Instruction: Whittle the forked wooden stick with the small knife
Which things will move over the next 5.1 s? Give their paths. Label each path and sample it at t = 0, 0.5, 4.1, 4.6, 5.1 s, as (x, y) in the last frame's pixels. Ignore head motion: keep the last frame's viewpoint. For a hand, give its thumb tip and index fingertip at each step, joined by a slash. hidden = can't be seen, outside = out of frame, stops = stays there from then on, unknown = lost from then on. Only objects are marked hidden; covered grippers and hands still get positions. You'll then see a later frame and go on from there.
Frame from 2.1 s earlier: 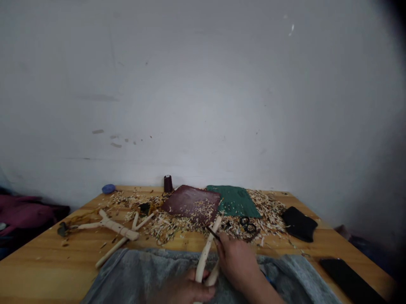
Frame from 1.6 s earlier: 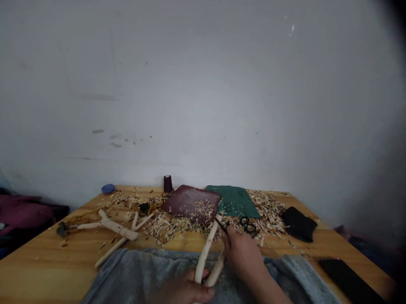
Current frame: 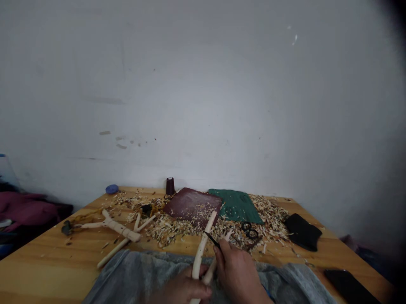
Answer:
small dark knife: (215, 243) (203, 261) (217, 243) (223, 237) (217, 244)
right hand: (219, 249)/(217, 254) (209, 267)/(207, 268) (220, 248)/(217, 248) (226, 242)/(226, 247) (225, 249)/(221, 251)

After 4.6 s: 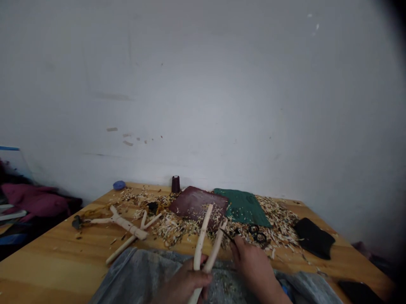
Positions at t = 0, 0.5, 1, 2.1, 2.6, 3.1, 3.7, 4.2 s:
forked wooden stick: (201, 256) (200, 253) (208, 254) (211, 264) (213, 259) (205, 253) (210, 255) (214, 256)
small dark knife: (231, 239) (225, 245) (227, 243) (224, 238) (229, 234) (214, 257) (213, 262) (223, 243)
left hand: (208, 276)/(209, 261) (208, 277)/(208, 261) (211, 299)/(214, 267) (216, 292)/(217, 270) (216, 294)/(215, 277) (208, 281)/(208, 268) unknown
right hand: (234, 244)/(234, 249) (233, 251)/(229, 253) (231, 248)/(228, 246) (225, 244)/(225, 244) (232, 240)/(231, 241) (218, 260)/(217, 260) (216, 265)/(214, 263) (228, 248)/(223, 247)

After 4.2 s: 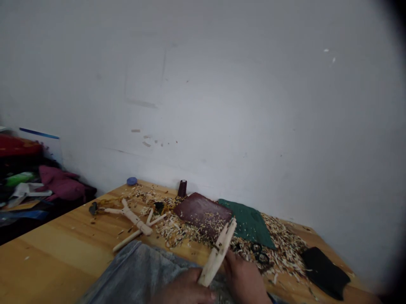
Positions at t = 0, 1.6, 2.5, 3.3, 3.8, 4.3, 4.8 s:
forked wooden stick: (213, 265) (207, 260) (208, 261) (216, 270) (208, 261) (217, 273) (210, 263)
small dark knife: (223, 254) (209, 269) (212, 270) (233, 248) (212, 270) (232, 242) (211, 271)
left hand: (209, 300)/(209, 291) (210, 282)/(209, 278) (208, 283)/(209, 278) outside/(209, 295) (211, 283)/(211, 278) outside/(214, 295) (210, 288)/(211, 282)
right hand: (227, 260)/(223, 259) (217, 277)/(214, 274) (218, 274)/(214, 270) (234, 252)/(231, 249) (216, 274)/(213, 271) (237, 252)/(234, 248) (215, 278)/(211, 272)

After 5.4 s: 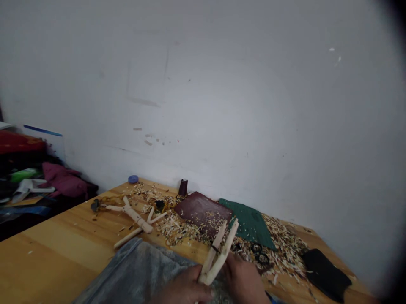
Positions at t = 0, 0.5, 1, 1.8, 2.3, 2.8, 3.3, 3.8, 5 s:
forked wooden stick: (213, 269) (211, 265) (215, 269) (213, 265) (212, 262) (214, 265) (210, 261) (215, 266) (211, 260)
small dark knife: (222, 255) (217, 259) (223, 256) (234, 242) (211, 270) (233, 245) (212, 271) (230, 247) (215, 264)
right hand: (226, 262)/(221, 259) (222, 264)/(218, 262) (228, 261)/(223, 260) (240, 251)/(236, 247) (215, 279)/(211, 272) (235, 251)/(234, 254) (212, 276)/(210, 271) (232, 252)/(230, 254) (218, 269)/(214, 265)

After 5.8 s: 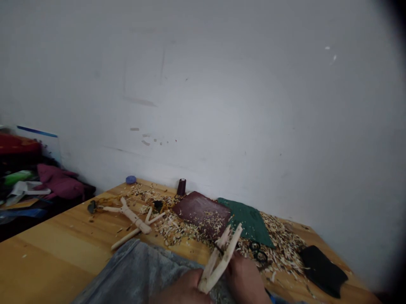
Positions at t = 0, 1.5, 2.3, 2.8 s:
small dark knife: (224, 255) (216, 260) (210, 268) (228, 246)
right hand: (229, 262)/(224, 261) (221, 265)/(216, 264) (212, 273)/(208, 270) (230, 253)/(228, 251)

